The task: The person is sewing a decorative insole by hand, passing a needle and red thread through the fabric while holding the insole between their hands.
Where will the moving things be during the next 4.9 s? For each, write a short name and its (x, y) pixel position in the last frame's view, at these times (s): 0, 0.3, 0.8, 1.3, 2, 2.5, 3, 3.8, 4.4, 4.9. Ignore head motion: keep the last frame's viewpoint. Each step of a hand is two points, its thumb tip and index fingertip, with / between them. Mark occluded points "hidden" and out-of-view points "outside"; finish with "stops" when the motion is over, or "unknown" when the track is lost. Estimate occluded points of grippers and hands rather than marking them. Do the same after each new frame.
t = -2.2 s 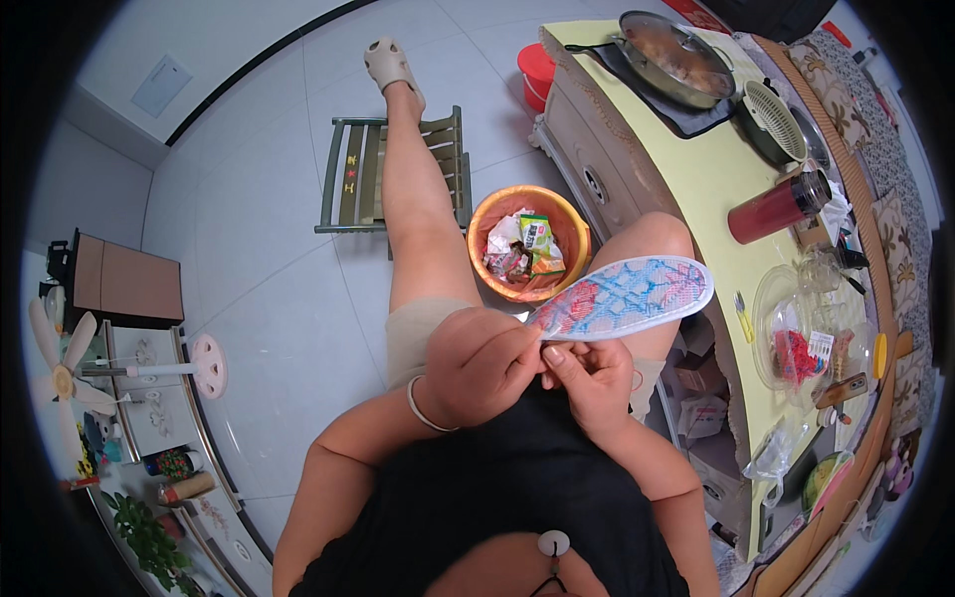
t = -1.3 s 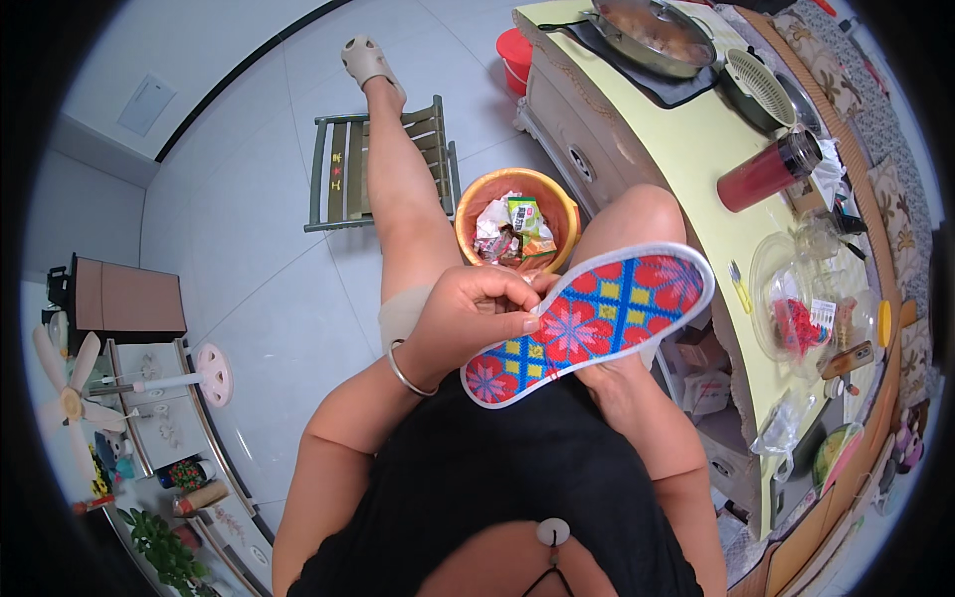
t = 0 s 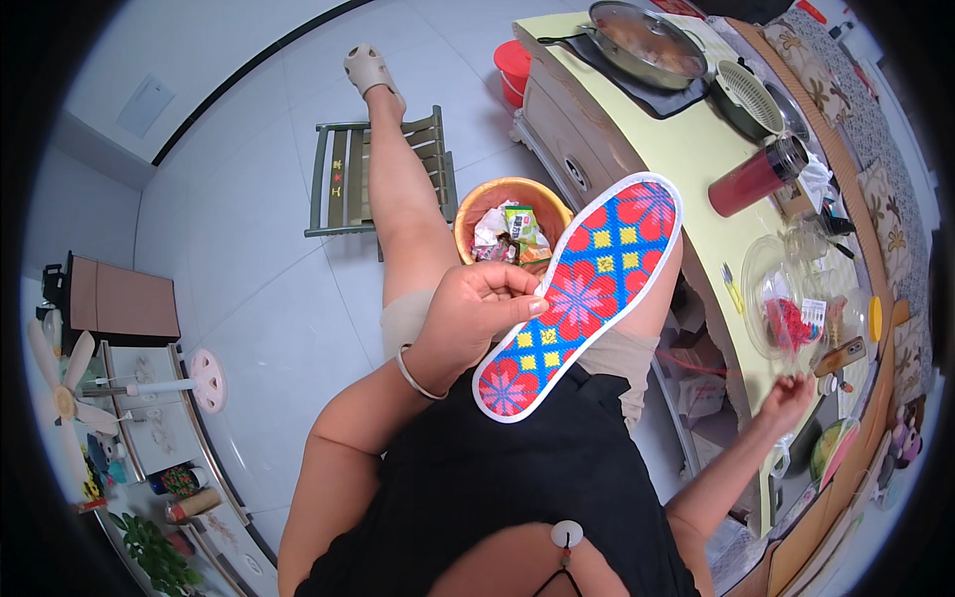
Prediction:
colorful embroidered insole: (582, 296) (586, 303) (576, 304) (565, 286) (550, 299) (401, 290) (395, 295) (400, 296) (401, 297) (573, 295)
needle with red thread: (791, 376) (646, 304) (614, 324) (579, 346) (540, 329) (501, 312) (497, 314) (499, 317) (506, 317) (516, 314)
left hand: (539, 304)/(543, 294) (545, 312)/(549, 301) (537, 315)/(539, 305) (526, 304)/(529, 294) (517, 300)/(527, 303) (466, 301)/(472, 309) (475, 304)/(479, 314) (474, 305)/(477, 321) (473, 303)/(476, 318) (532, 305)/(542, 299)
right hand: (809, 377)/(806, 373) (662, 313)/(658, 295) (565, 306)/(562, 290) (558, 323)/(556, 311) (581, 304)/(577, 283) (522, 321)/(524, 318) (516, 324)/(515, 315) (521, 329)/(513, 317) (525, 332)/(526, 326) (567, 302)/(566, 279)

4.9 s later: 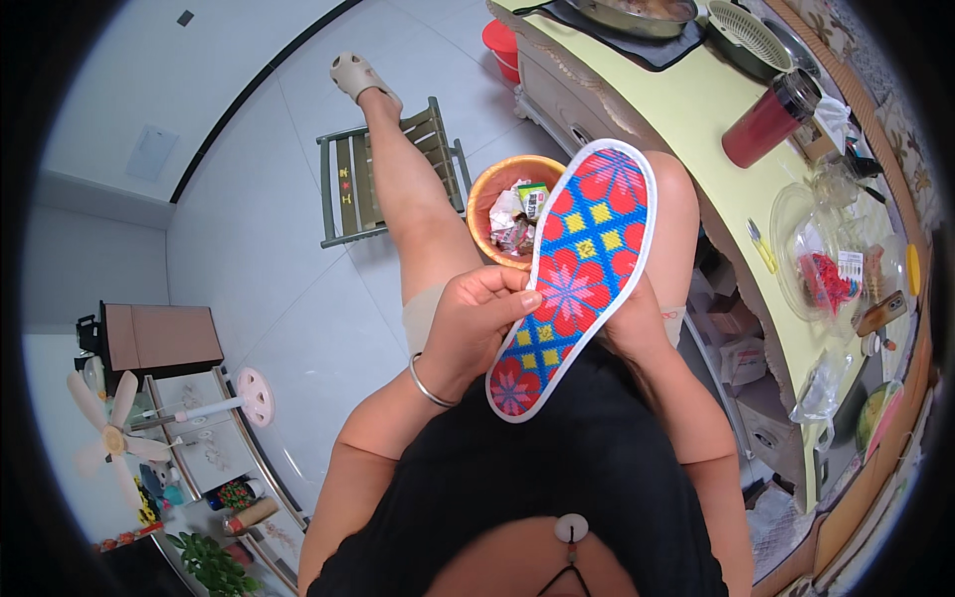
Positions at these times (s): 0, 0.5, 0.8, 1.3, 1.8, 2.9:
colorful embroidered insole: (575, 278) (577, 282) (445, 277) (419, 287) (555, 281) (564, 260)
needle with red thread: (506, 309) (518, 304) (524, 301) (500, 307) hidden (529, 288)
left hand: (531, 294)/(542, 286) (536, 300)/(546, 294) (489, 286)/(492, 309) (483, 301)/(492, 313) (519, 302)/(532, 299) (526, 295)/(525, 287)
right hand: (569, 286)/(565, 261) (567, 292)/(566, 265) (552, 306)/(549, 301) (524, 314)/(509, 307) (550, 304)/(545, 282) (555, 300)/(551, 288)

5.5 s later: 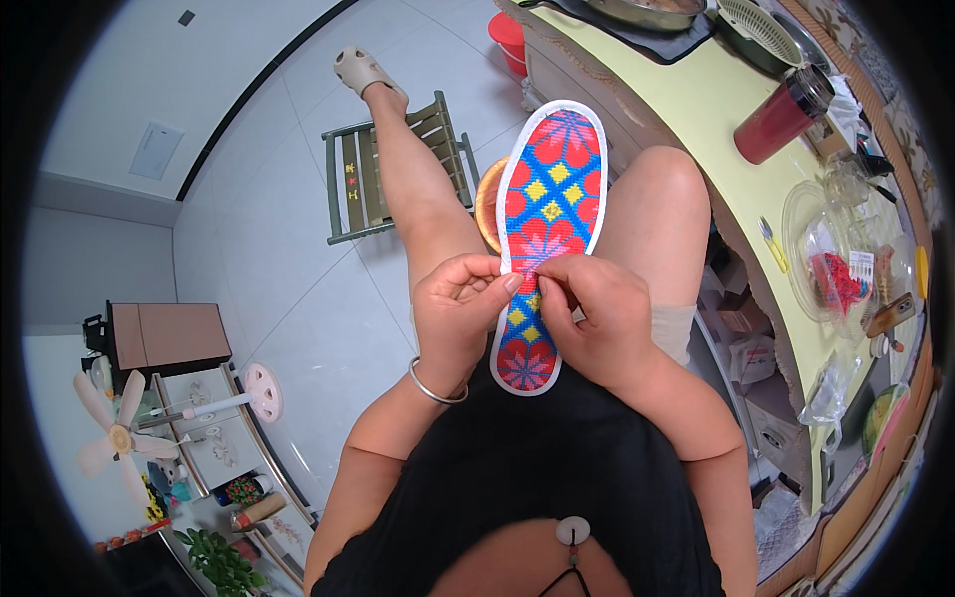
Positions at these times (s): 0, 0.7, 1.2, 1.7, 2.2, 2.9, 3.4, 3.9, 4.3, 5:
colorful embroidered insole: (545, 239) (548, 239) (553, 240) (554, 237) (548, 238) (585, 262) (607, 308) (467, 233) (471, 231) (397, 309)
needle with red thread: (534, 273) (536, 279) (533, 279) (531, 281) (535, 291) (566, 311) (573, 336) (817, 265) (868, 315) (454, 322)
left hand: (511, 279)/(510, 266) (514, 282)/(511, 269) (517, 283)/(512, 269) (519, 284)/(509, 278) (513, 280)/(498, 277) (536, 301)/(534, 285) (550, 324)/(547, 307) (437, 262)/(441, 252) (440, 267)/(444, 260) (436, 334)/(451, 342)
right hand: (548, 282)/(551, 276) (553, 286)/(556, 287) (550, 283)/(553, 286) (546, 286)/(552, 292) (542, 295)/(557, 297) (564, 271)/(558, 240) (594, 244)/(566, 237) (855, 272)/(858, 287) (890, 312)/(891, 312) (485, 330)/(488, 319)

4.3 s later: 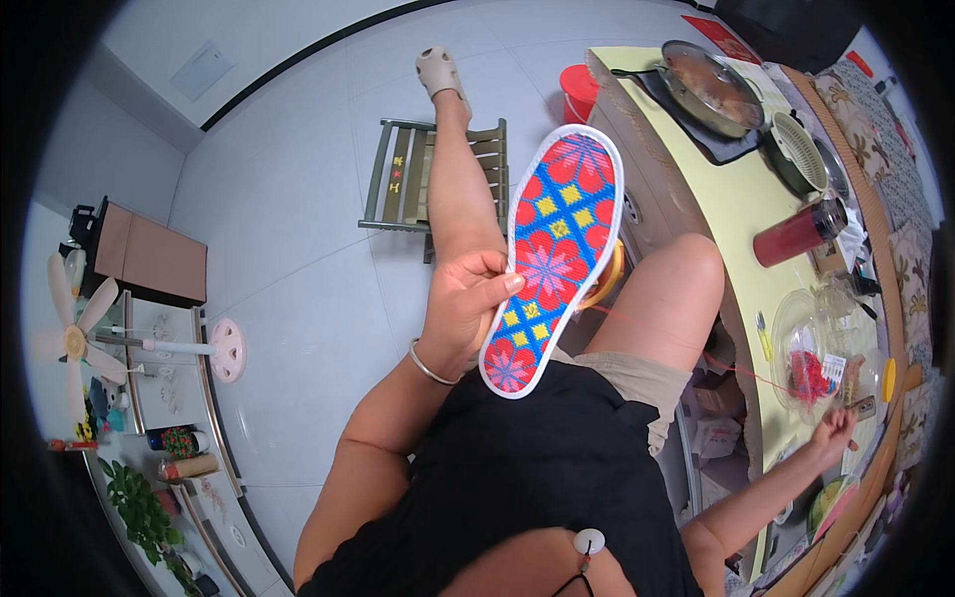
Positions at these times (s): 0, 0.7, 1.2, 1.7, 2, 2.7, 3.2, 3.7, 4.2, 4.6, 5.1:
colorful embroidered insole: (552, 258) (467, 306) (463, 308) (468, 306) (568, 313) (609, 335) (606, 306) (471, 238) (569, 263) (602, 285) (608, 287)
needle with red thread: (830, 409) (532, 331) (534, 327) (536, 329) (546, 327) (568, 324) (581, 322) (824, 389) (767, 327) (606, 307) (597, 311)
left hand: (515, 281)/(518, 275) (495, 339)/(507, 350) (489, 348)/(502, 358) (499, 345)/(513, 353) (551, 330)/(561, 330) (572, 344)/(573, 338) (568, 327)/(569, 321) (455, 248)/(452, 247) (533, 277)/(531, 268) (563, 307)/(554, 286) (568, 311)/(564, 293)
right hand: (850, 407)/(851, 408) (554, 345)/(562, 335) (557, 338)/(555, 335) (556, 343)/(557, 338) (579, 330)/(579, 317) (593, 330)/(596, 303) (597, 331)/(603, 320) (854, 403)/(858, 397) (771, 343)/(781, 326) (620, 320)/(626, 314) (605, 321)/(612, 315)

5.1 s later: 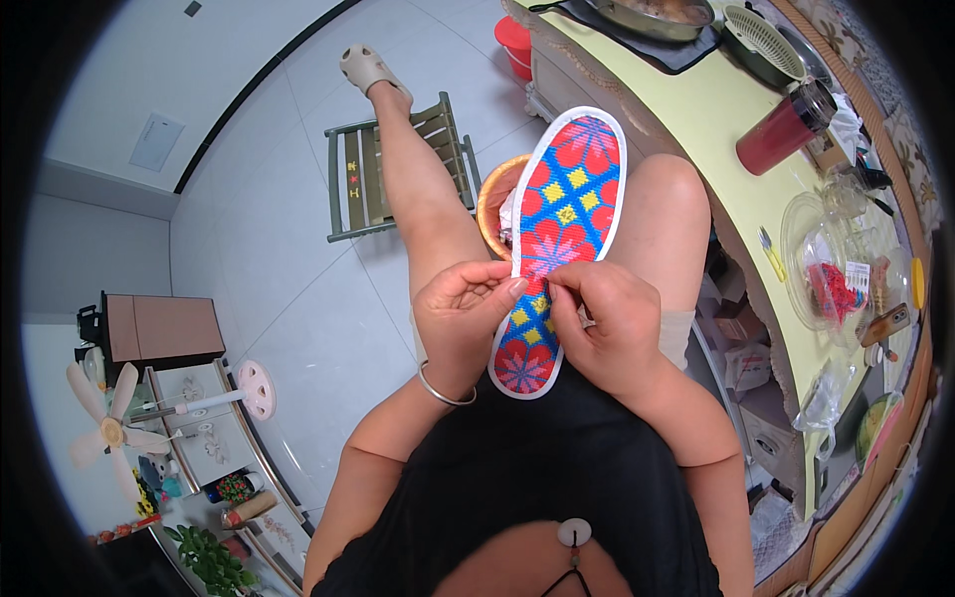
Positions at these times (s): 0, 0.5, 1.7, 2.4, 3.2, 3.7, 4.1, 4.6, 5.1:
colorful embroidered insole: (560, 246) (559, 250) (532, 226) (598, 289) (455, 221) (521, 239) (534, 248) (543, 250) (400, 279)
needle with red thread: (545, 279) (535, 286) hidden hidden (838, 313) (766, 250) (609, 252) (555, 269) (482, 292)
left hand: (518, 284)/(510, 265) (519, 288)/(510, 276) (496, 276)/(488, 264) (537, 300)/(533, 287) (435, 264)/(434, 252) (479, 269)/(477, 258) (492, 275)/(490, 263) (497, 280)/(501, 268) (446, 290)/(456, 309)
right hand: (558, 288)/(561, 280) (550, 294)/(552, 289) (602, 253)/(610, 237) (569, 258)/(540, 247) (857, 302)/(858, 314) (783, 251)/(779, 241) (618, 245)/(613, 242) (570, 253)/(560, 237) (519, 302)/(507, 289)

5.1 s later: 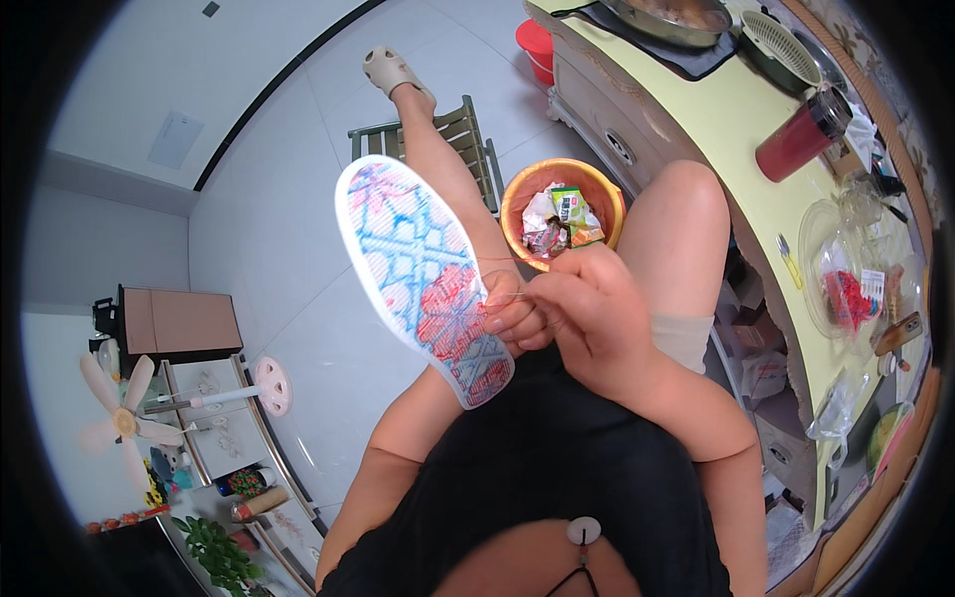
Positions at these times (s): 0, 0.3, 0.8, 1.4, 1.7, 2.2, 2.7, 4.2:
colorful embroidered insole: (428, 279) (416, 284) (426, 282) (589, 286) (588, 295) (470, 279) (453, 284) (593, 277)
needle with red thread: (510, 294) (491, 307) (491, 305) (504, 303) (509, 302) (518, 301) (525, 305) hidden
left hand: (473, 291)/(482, 310) (472, 307)/(482, 316) (487, 302)/(503, 304) (546, 304)/(545, 298) (546, 306)/(547, 300) (521, 300)/(514, 310) (510, 289)/(510, 312) (548, 298)/(554, 293)
right hand: (546, 305)/(535, 291) (522, 325)/(521, 320) (526, 321)/(518, 310) (577, 282)/(579, 247) (577, 282)/(576, 252) (540, 303)/(542, 296) (551, 307)/(552, 303) (572, 289)/(575, 257)

